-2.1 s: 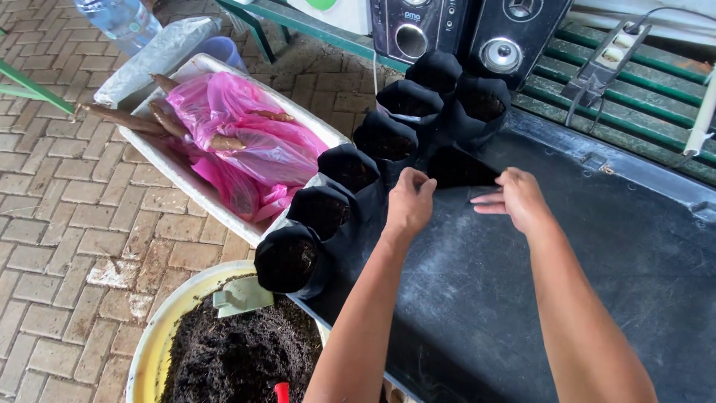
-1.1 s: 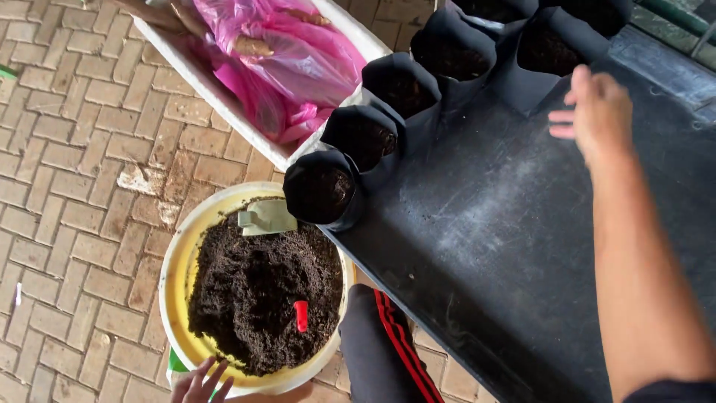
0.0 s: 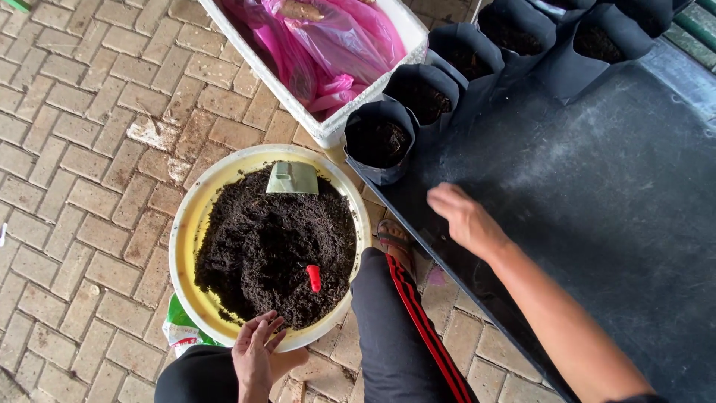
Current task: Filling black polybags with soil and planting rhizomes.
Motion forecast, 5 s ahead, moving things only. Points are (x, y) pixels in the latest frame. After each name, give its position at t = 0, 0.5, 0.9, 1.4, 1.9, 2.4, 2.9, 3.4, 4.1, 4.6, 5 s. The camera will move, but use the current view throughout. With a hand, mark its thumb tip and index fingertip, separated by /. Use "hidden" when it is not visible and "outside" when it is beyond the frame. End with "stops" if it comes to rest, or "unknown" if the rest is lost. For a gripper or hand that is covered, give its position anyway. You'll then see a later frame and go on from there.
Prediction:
left hand: (263, 322)/(267, 316) (265, 322)/(268, 316) (265, 321)/(269, 316) (266, 320)/(270, 316) (267, 322)/(271, 317) (266, 321)/(270, 317) (276, 317)/(281, 313) (252, 322)/(260, 310) (246, 292)/(248, 275) (249, 303)/(229, 290) (263, 317)/(249, 302)
right hand: (452, 205)/(430, 201) (476, 231)/(462, 218) (457, 171)/(437, 160) (447, 240)/(436, 237) (485, 216)/(478, 209) (468, 188)/(448, 184) (463, 226)/(456, 220) (276, 264)/(287, 265) (259, 270)/(245, 286) (505, 213)/(478, 193) (488, 228)/(462, 203)

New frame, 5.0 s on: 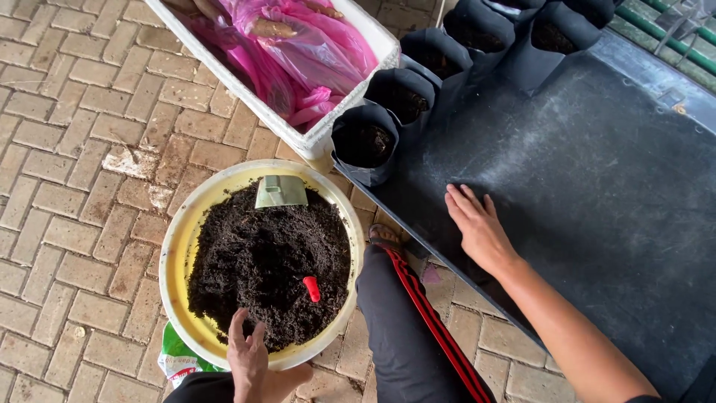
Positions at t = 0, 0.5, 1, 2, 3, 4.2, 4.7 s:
left hand: (259, 323)/(245, 310) (254, 329)/(243, 310) (260, 322)/(253, 305) (170, 316)/(192, 295) (229, 317)/(243, 307) unknown
right hand: (474, 218)/(448, 195) (474, 211)/(427, 199) (469, 222)/(445, 199) (425, 200)/(421, 182) (444, 223)/(430, 198) (608, 274)/(613, 252) (714, 360)/outside

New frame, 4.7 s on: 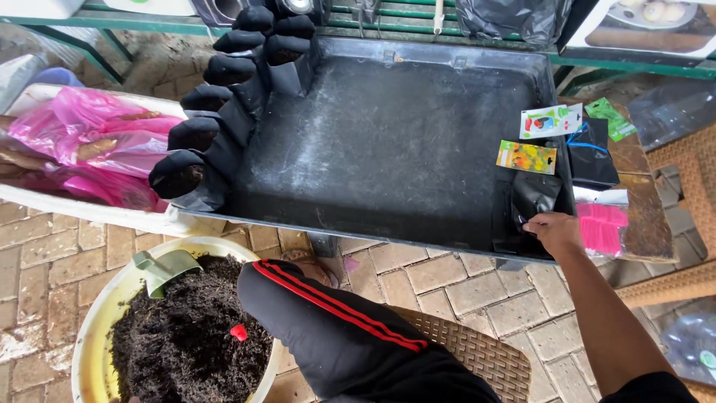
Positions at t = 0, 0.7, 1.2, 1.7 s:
empty folded black polybag: (534, 199) (398, 228) (158, 361) outside
right hand: (526, 224)/(531, 222) (416, 214)/(406, 209) (165, 358)/(167, 352) (163, 388)/(175, 368)

